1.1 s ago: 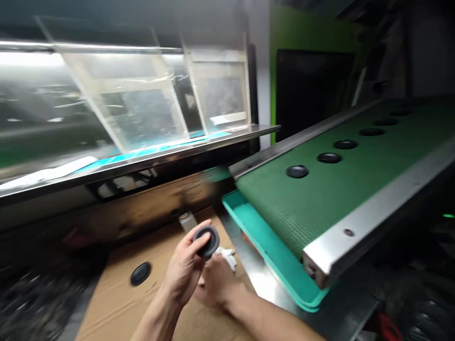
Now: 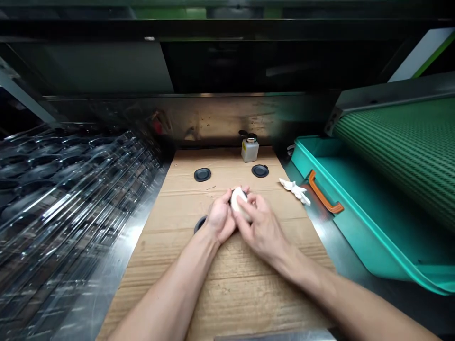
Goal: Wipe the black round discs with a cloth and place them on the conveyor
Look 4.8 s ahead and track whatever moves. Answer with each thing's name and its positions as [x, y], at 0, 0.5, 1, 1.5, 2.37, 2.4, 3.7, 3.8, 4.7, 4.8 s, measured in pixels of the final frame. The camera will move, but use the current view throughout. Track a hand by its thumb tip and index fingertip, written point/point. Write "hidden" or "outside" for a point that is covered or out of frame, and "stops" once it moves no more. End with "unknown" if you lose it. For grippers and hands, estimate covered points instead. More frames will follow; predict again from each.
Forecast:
black round disc: [242, 197] [235, 206] [237, 201] [235, 197] [244, 203] [245, 203] [245, 202] [245, 203] [247, 198] [243, 197]
white round cloth pad: [238, 200] [243, 196] [250, 185] [264, 193] [255, 207] [257, 201] [250, 214] [257, 213] [237, 203] [245, 194]
left hand: [235, 189]/[244, 186] [236, 190]/[247, 189] [231, 187]/[242, 186] [230, 186]/[240, 185] [241, 190]/[254, 190] [241, 190]/[253, 190] [241, 190]/[253, 189] [241, 190]/[253, 190] [238, 190]/[250, 185] [239, 189]/[249, 185]
right hand: [241, 210]/[237, 194] [242, 208]/[237, 194] [250, 198]/[249, 185] [260, 201]/[263, 191] [253, 202]/[248, 200] [253, 199]/[249, 197] [251, 204]/[249, 207] [254, 203]/[252, 205] [247, 194]/[248, 183] [250, 194]/[252, 182]

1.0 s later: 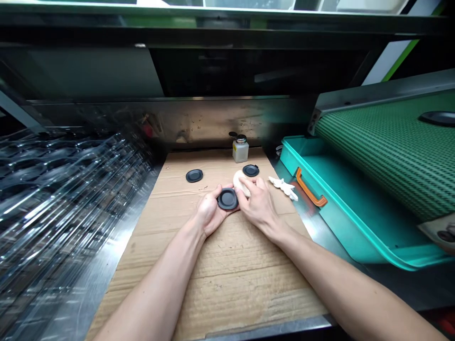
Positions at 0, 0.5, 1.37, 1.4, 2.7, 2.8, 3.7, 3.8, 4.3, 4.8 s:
black round disc: [227, 199] [225, 195] [234, 200] [236, 200] [235, 199] [236, 199] [237, 195] [233, 194] [237, 196] [239, 197]
white round cloth pad: [240, 183] [253, 189] [244, 203] [247, 197] [240, 210] [247, 208] [228, 200] [235, 191] [257, 179] [249, 200]
left hand: [222, 185]/[232, 184] [221, 183]/[230, 183] [232, 187]/[244, 187] [231, 187]/[243, 187] [232, 187]/[243, 186] [231, 187]/[242, 187] [229, 187]/[240, 183] [229, 187]/[239, 183] [231, 188]/[241, 187] [235, 187]/[244, 184]
right hand: [240, 195]/[239, 182] [250, 198]/[253, 187] [242, 198]/[238, 197] [243, 196]/[239, 194] [241, 200]/[239, 203] [243, 199]/[242, 202] [237, 192]/[239, 181] [240, 191]/[242, 180] [262, 172]/[259, 168] [248, 195]/[245, 194]

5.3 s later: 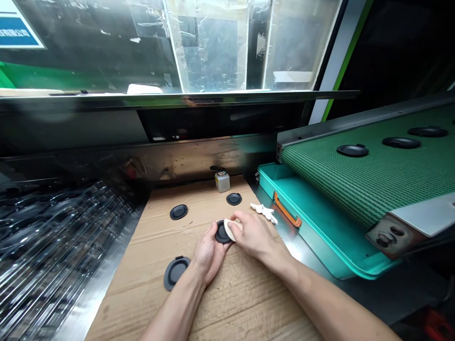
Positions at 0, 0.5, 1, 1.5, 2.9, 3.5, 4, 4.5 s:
black round disc: [223, 231] [217, 234] [220, 231] [218, 232] [215, 233] [216, 228] [206, 224] [176, 212]
white round cloth pad: [230, 228] [222, 235] [214, 238] [231, 215] [224, 236] [235, 224] stops
left hand: [219, 223]/[227, 220] [215, 223]/[225, 219] [211, 224]/[222, 217] [211, 224]/[218, 218] [210, 223]/[217, 219] [223, 228]/[218, 223] [203, 217]/[203, 209] [179, 204]/[179, 205]
right hand: [232, 227]/[232, 226] [225, 223]/[227, 216] [222, 226]/[223, 216] [233, 216]/[235, 205] [226, 227]/[225, 226] [237, 216]/[238, 216] stops

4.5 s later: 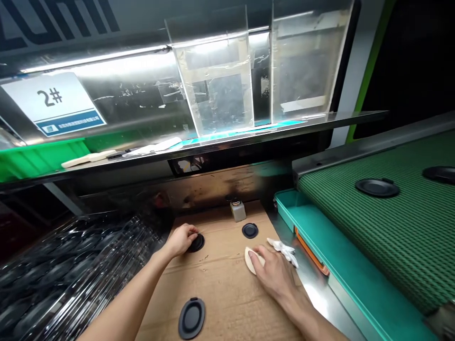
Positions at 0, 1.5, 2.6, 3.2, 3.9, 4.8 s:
black round disc: [377, 188] [352, 175] [239, 268] [235, 263] [230, 260] [239, 265]
white round cloth pad: [251, 260] hidden [236, 264] [232, 265] [256, 259] [243, 264]
left hand: [198, 234]/[198, 234] [370, 177]/[350, 176] [230, 253]/[243, 251] [226, 252]/[234, 247] [218, 250]/[226, 245] [233, 254]/[241, 254]

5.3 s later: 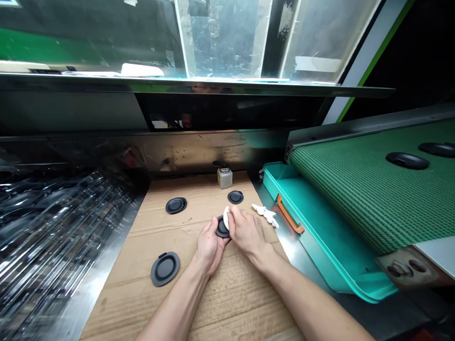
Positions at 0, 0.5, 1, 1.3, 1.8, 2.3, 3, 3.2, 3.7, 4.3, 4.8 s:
black round disc: [223, 226] [223, 224] [227, 225] [224, 229] [223, 231] [228, 231] [224, 239] [228, 233] [228, 234] [229, 242] [216, 234]
white round cloth pad: [227, 218] [226, 222] [232, 214] [230, 220] [237, 218] [240, 239] [225, 233] [239, 216] [243, 218] [242, 216] [228, 227]
left hand: [219, 219]/[226, 218] [219, 219]/[225, 218] [220, 219]/[227, 219] [218, 220]/[225, 218] [218, 220]/[225, 218] [223, 220]/[231, 219] [223, 221]/[229, 222] [222, 221]/[231, 222] [239, 241]/[221, 211] [248, 253]/[224, 213] [215, 221]/[226, 223]
right hand: [231, 220]/[232, 222] [228, 225]/[229, 223] [233, 219]/[233, 219] [233, 221]/[233, 219] [239, 214]/[240, 215] [234, 229]/[236, 231] [231, 219]/[234, 220] [244, 210]/[245, 211] [247, 211]/[248, 213] [247, 212]/[248, 214] [226, 232]/[226, 223]

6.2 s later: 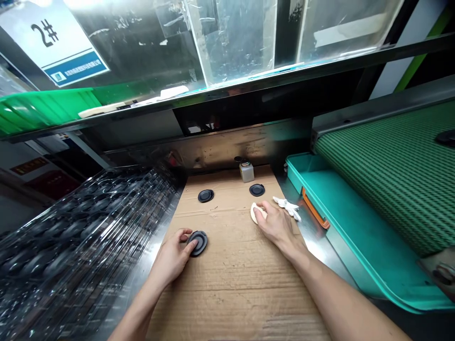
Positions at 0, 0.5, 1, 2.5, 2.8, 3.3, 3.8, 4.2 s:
black round disc: [197, 243] [205, 232] [207, 230] [186, 237] stops
black round disc: [257, 189] [257, 189] [257, 189] [246, 205] [247, 210] [247, 214] [247, 212] [250, 211]
white round cloth pad: [256, 213] [256, 213] [256, 213] [248, 212] [241, 217] [247, 211] [245, 220] [253, 224]
left hand: [199, 240]/[194, 233] [208, 239]/[208, 220] [215, 233]/[212, 213] [241, 198]/[252, 195] [240, 202]/[254, 199] [244, 206]/[252, 203] stops
right hand: [258, 209]/[258, 207] [259, 208]/[259, 207] [258, 209]/[259, 207] [255, 205]/[254, 197] [249, 205]/[251, 200] [251, 202]/[254, 198] [250, 208]/[253, 208] [251, 214]/[253, 216]

